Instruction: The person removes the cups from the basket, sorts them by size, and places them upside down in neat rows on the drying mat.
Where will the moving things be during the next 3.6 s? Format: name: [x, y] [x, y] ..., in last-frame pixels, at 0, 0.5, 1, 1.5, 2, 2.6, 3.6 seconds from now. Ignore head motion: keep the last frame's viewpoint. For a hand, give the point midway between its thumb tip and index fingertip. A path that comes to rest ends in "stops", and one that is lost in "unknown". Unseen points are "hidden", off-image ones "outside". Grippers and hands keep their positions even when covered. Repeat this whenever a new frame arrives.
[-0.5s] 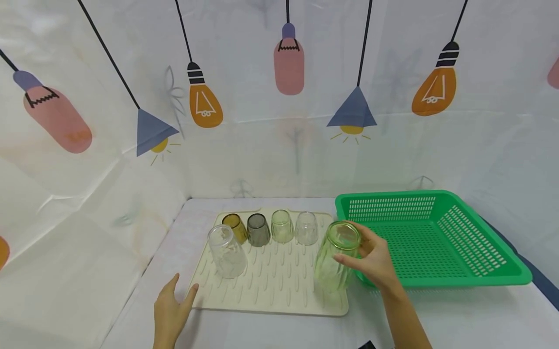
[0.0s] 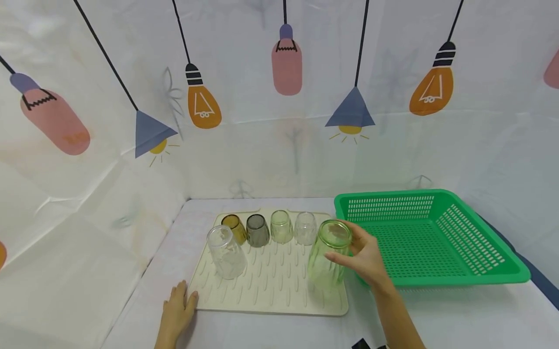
large green glass: [329, 255] [310, 254] [290, 254] [275, 255] [268, 256] [262, 256] [257, 255]
right hand: [334, 240] [310, 239] [286, 239] [269, 242] [262, 243] [257, 243] [250, 244]

